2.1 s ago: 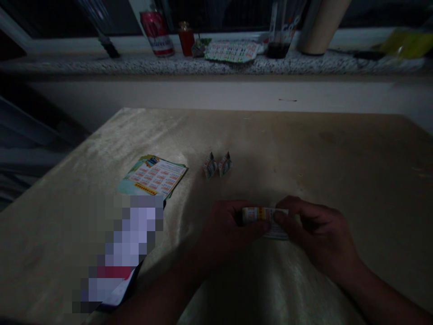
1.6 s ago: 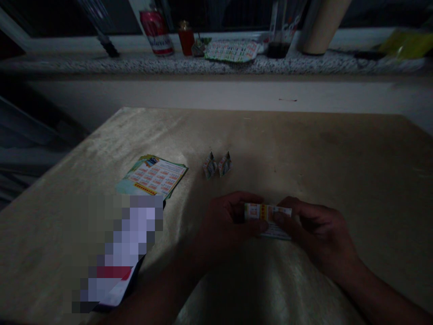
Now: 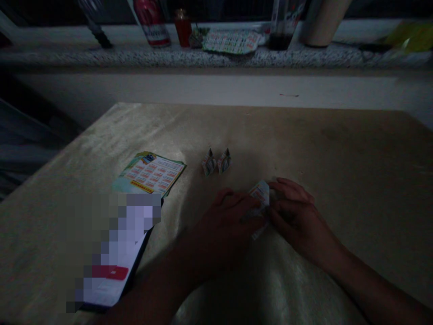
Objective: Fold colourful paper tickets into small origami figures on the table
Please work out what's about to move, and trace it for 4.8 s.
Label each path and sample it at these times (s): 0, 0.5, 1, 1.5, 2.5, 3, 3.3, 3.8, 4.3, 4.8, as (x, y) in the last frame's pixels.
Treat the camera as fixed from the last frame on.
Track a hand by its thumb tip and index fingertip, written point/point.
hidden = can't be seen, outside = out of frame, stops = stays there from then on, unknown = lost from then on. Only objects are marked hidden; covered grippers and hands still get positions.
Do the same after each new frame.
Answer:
left hand: (250, 231)/(265, 226) (253, 230)/(265, 227) (252, 230)/(265, 226) (256, 225)/(262, 220) (248, 212)/(245, 214) (247, 212)/(246, 211) (248, 213)/(246, 211) (248, 212)/(246, 213) stops
right hand: (269, 210)/(270, 222) (270, 216)/(263, 211) (269, 216)/(264, 211) (270, 218)/(263, 211) (269, 216)/(262, 210) (270, 216)/(263, 212) (269, 216)/(264, 216) (268, 217)/(264, 215) (268, 216)/(263, 214) (270, 217)/(251, 206)

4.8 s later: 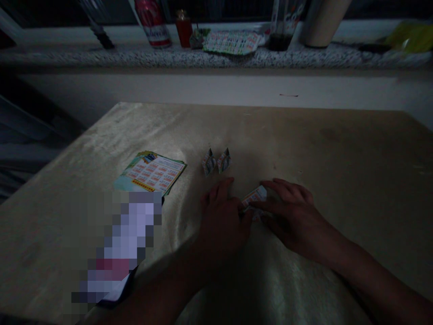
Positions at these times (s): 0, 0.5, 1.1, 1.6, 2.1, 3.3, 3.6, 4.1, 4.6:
left hand: (250, 211)/(243, 214) (249, 211)/(247, 203) (258, 217)/(252, 204) (256, 217)/(249, 207) (256, 216)/(249, 207) (241, 214)/(243, 212) (232, 213)/(235, 213) (232, 216)/(240, 192) (258, 210)/(252, 198)
right hand: (269, 216)/(250, 205) (269, 213)/(250, 204) (271, 213)/(252, 208) (270, 215)/(250, 206) (269, 216)/(249, 206) (265, 216)/(251, 206) (265, 216)/(252, 206) (265, 214)/(263, 180) (264, 214)/(267, 193)

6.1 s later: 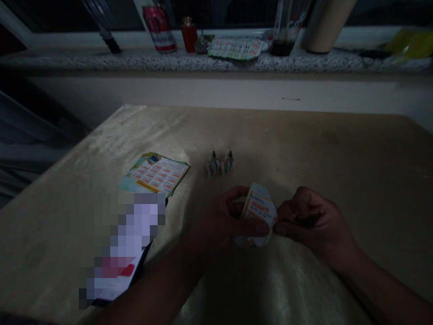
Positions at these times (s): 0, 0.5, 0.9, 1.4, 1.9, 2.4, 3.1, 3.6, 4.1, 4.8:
partly folded colourful paper ticket: (258, 213) (260, 212) (262, 205) (262, 200) (268, 193) (269, 196) (253, 203) (255, 223) (263, 230) (256, 227)
left hand: (272, 233)/(261, 199) (266, 225)/(257, 192) (269, 228)/(258, 189) (274, 229)/(258, 190) (267, 217)/(249, 185) (269, 226)/(256, 191) (270, 223)/(256, 187) (246, 206)/(248, 205) (254, 225)/(263, 220) (250, 242)/(254, 232)
right hand: (274, 227)/(304, 220) (277, 223)/(305, 217) (279, 216)/(309, 216) (278, 213)/(307, 214) (283, 207)/(315, 215) (288, 208)/(311, 209) (272, 222)/(307, 232) (269, 226)/(283, 238) (266, 210)/(273, 213) (265, 239)/(255, 232)

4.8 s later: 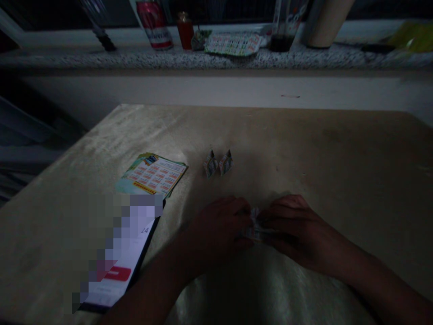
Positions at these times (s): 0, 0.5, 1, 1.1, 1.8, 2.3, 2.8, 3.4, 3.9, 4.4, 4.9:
left hand: (250, 243)/(254, 233) (250, 241)/(253, 238) (248, 230)/(252, 234) (250, 233)/(251, 234) (247, 223)/(243, 223) (248, 223)/(245, 222) (249, 224)/(244, 223) (256, 229)/(244, 223) (227, 223)/(227, 225) (240, 227)/(244, 210) (250, 229)/(255, 206)
right hand: (266, 241)/(255, 233) (265, 244)/(256, 233) (276, 240)/(256, 235) (277, 238)/(257, 235) (264, 225)/(264, 229) (265, 224)/(265, 228) (260, 225)/(265, 228) (278, 228)/(281, 229) (278, 228)/(280, 228) (265, 225)/(260, 210) (265, 227)/(256, 208)

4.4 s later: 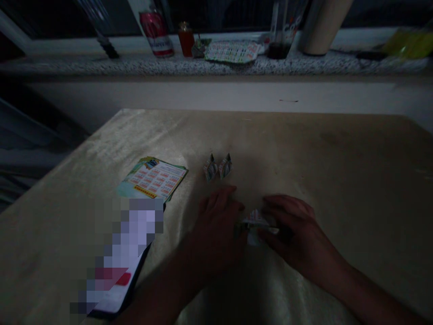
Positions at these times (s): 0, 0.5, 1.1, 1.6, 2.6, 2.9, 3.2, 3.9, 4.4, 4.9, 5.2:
partly folded colourful paper ticket: (255, 226) (257, 224) (258, 222) (265, 220) (261, 216) (263, 218) (267, 216) (272, 214) (276, 218) (273, 217) (272, 217)
left hand: (239, 231)/(243, 213) (248, 233)/(254, 210) (249, 231)/(260, 217) (265, 230)/(260, 216) (263, 221)/(257, 207) (267, 226)/(255, 204) (263, 223)/(248, 195) (260, 219)/(248, 192) (268, 229)/(258, 203) (268, 226)/(254, 200) (268, 228)/(251, 202)
right hand: (264, 229)/(259, 214) (264, 231)/(255, 212) (261, 229)/(257, 223) (267, 230)/(268, 237) (274, 226)/(276, 237) (277, 225)/(278, 238) (281, 222)/(282, 233) (290, 217)/(284, 221) (268, 225)/(270, 232) (270, 227)/(265, 229) (268, 225)/(260, 225)

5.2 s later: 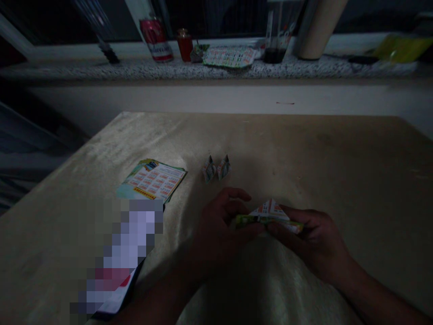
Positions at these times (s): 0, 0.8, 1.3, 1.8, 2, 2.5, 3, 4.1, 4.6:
partly folded colourful paper ticket: (270, 217) (266, 213) (272, 214) (274, 211) (268, 208) (270, 199) (256, 204) (256, 211) (256, 211)
left hand: (266, 227)/(250, 202) (264, 226)/(255, 199) (260, 223)/(243, 191) (255, 217)/(251, 222) (251, 213)/(246, 221) (237, 199)/(232, 182) (253, 218)/(260, 214) (262, 230)/(262, 233) (264, 233)/(263, 230)
right hand: (266, 225)/(259, 225) (264, 226)/(263, 230) (272, 226)/(269, 229) (275, 221)/(275, 229) (282, 215)/(274, 213) (288, 210)/(284, 215) (285, 224)/(275, 216) (274, 227)/(307, 227) (275, 229)/(313, 238)

